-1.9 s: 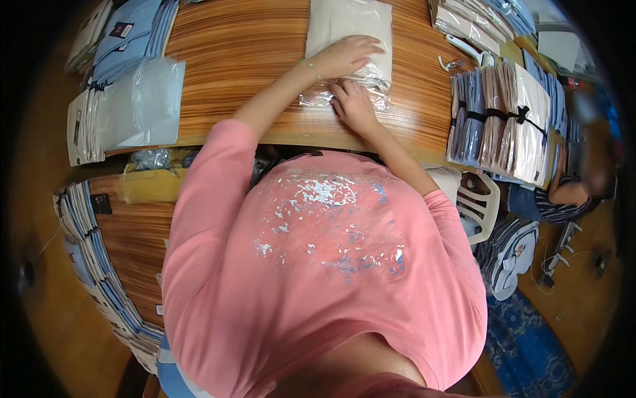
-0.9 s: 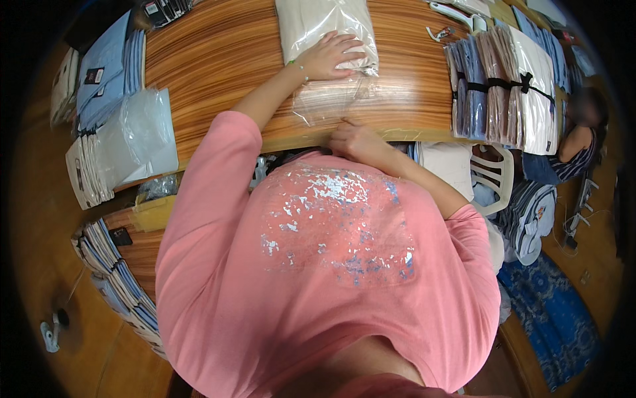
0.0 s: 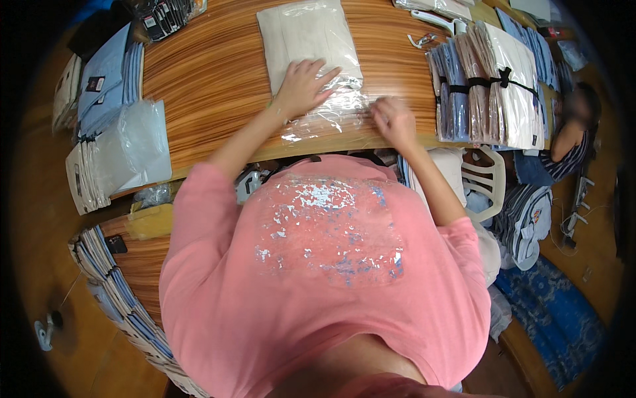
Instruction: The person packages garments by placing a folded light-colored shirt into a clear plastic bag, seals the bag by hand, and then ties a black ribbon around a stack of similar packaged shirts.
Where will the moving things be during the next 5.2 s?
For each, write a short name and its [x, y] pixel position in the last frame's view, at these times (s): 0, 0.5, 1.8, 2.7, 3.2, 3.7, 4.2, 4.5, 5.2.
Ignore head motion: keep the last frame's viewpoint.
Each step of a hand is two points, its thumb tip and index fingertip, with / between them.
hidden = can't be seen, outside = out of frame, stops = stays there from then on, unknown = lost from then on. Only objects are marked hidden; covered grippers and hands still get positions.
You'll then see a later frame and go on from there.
left hand: [331, 92]/[337, 69] [290, 123]/[290, 115] [271, 65]/[267, 64] [284, 67]/[280, 59] [281, 79]/[271, 61] [289, 99]/[280, 72] outside [303, 19]/[290, 7] [308, 28]/[298, 16]
right hand: [377, 114]/[376, 108] [375, 95]/[367, 88] [357, 60]/[358, 63] [357, 62]/[359, 55] [359, 66]/[362, 51] [360, 90]/[354, 76] outside [311, 17]/[314, 5] [309, 29]/[311, 16]

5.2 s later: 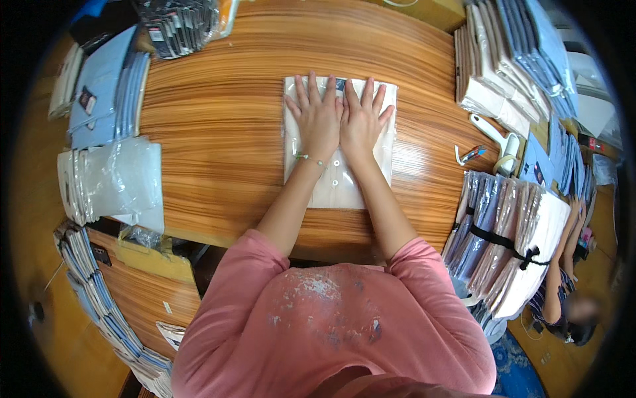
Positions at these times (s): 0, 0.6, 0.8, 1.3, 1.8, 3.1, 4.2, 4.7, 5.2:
folded cream shirt in clear plastic bag: [339, 141] [305, 183] [307, 181] hidden hidden hidden hidden hidden hidden
left hand: [340, 99]/[332, 77] [234, 115]/[266, 113] [269, 181]/[274, 165] [103, 231]/[91, 203] [35, 196]/[35, 170] [45, 100]/[39, 115] [422, 298]/[420, 281] [409, 274]/[402, 268] [324, 228]/[319, 230]
right hand: [341, 100]/[349, 82] [396, 106]/[357, 101] [346, 159]/[335, 158] [38, 155]/[51, 90] unknown

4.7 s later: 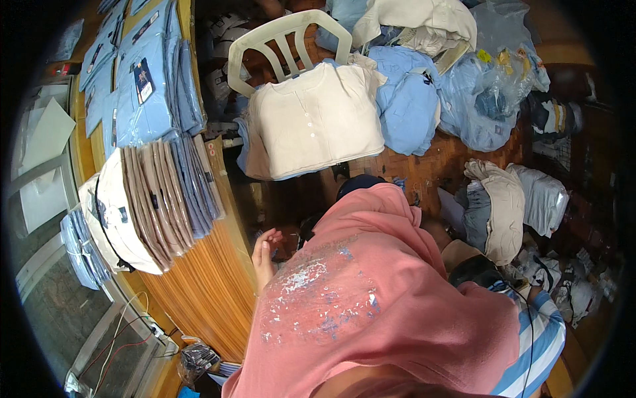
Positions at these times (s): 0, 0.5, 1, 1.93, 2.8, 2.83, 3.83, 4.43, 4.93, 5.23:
cream long-sleeved buttoned shirt: [316, 119] [316, 119] [316, 119] [317, 122] [320, 121] [319, 122] [292, 139] [304, 129] [301, 128] [304, 124]
left hand: [264, 240]/[274, 230] [283, 268]/[290, 266] [298, 294]/[304, 294] [300, 99]/[298, 94] [302, 99]/[304, 95] [302, 99]/[304, 94] [274, 166]/[270, 156] [300, 173]/[290, 167] [296, 182]/[290, 178] [313, 192]/[311, 178]
right hand: [404, 199]/[399, 205] [424, 230]/[418, 236] [389, 116]/[389, 120] [302, 96]/[303, 91] [307, 113]/[314, 109] [306, 112]/[313, 109] [313, 136]/[310, 127] [328, 151]/[327, 145] [329, 159]/[324, 155] [315, 122]/[299, 116]

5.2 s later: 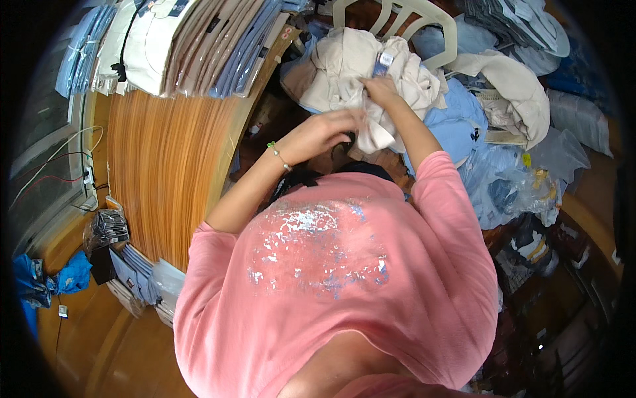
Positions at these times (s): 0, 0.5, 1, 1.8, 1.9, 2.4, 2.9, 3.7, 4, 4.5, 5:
cream long-sleeved buttoned shirt: [366, 82] [370, 87] [405, 60] [319, 157] [313, 152] [153, 197] [132, 296] [111, 241] [131, 202] [144, 202] [165, 217]
left hand: [345, 136]/[354, 122] [340, 102]/[337, 92] outside [255, 134]/[258, 133] [211, 146]/[208, 139] [88, 229]/[82, 228] [103, 316]/[99, 312] [97, 256]/[95, 255] [160, 249]/[157, 252] [190, 261]/[189, 256] [192, 243]/[181, 244]
right hand: [371, 88]/[362, 74] [401, 94]/[398, 89] [524, 72]/[525, 71] [449, 158]/[448, 155] [486, 137]/[486, 135] [381, 13]/[373, 0] [149, 78]/[155, 70] [149, 261]/[140, 253] [165, 156]/[156, 153] [189, 109]/[186, 108] [168, 203]/[159, 201]

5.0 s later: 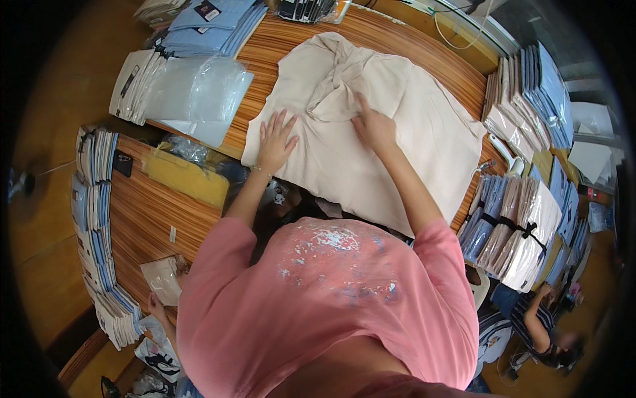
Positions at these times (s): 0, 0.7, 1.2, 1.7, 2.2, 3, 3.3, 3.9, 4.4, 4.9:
cream long-sleeved buttoned shirt: [363, 134] [356, 121] [365, 119] [338, 119] stops
pale cardboard insert sheet: hidden hidden hidden hidden hidden [203, 88] [240, 84] [396, 105] [360, 118] [336, 112]
left hand: [296, 136]/[295, 118] [291, 44]/[285, 44] [305, 100]/[305, 80] [191, 122]/[187, 120] [196, 120]/[193, 120] [152, 98]/[150, 97] [251, 99]/[237, 91] [237, 104]/[206, 78] [232, 93]/[224, 76] [287, 129]/[298, 108]
right hand: [362, 120]/[363, 104] [462, 131]/[471, 125] [455, 160]/[467, 149] [444, 165]/[459, 156] [418, 155]/[422, 144] [302, 127]/[303, 106] [282, 100]/[284, 90] [410, 140]/[410, 140] [384, 143]/[385, 134] [355, 128]/[358, 119]

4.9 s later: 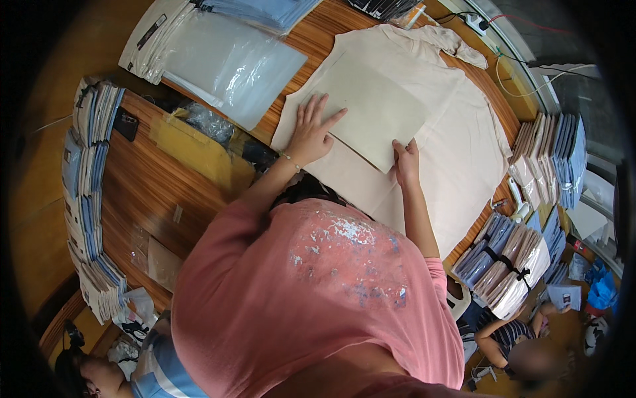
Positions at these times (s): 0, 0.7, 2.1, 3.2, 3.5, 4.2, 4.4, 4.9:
cream long-sleeved buttoned shirt: [402, 144] [402, 144] [396, 148] [427, 137] [438, 138] [432, 142] [418, 140] [388, 125]
left hand: [328, 128]/[346, 109] [325, 132]/[334, 113] [301, 155]/[316, 155] [390, 121]/[400, 109] [389, 117]/[397, 107] [381, 128]/[386, 120] [357, 102]/[353, 90] [330, 108]/[322, 86]
right hand: [395, 140]/[398, 130] [390, 141]/[406, 123] [403, 250]/[398, 250] [464, 214]/[469, 207] [476, 203]/[481, 203] [449, 207]/[469, 200] [422, 121]/[422, 111] [387, 25]/[391, 16]

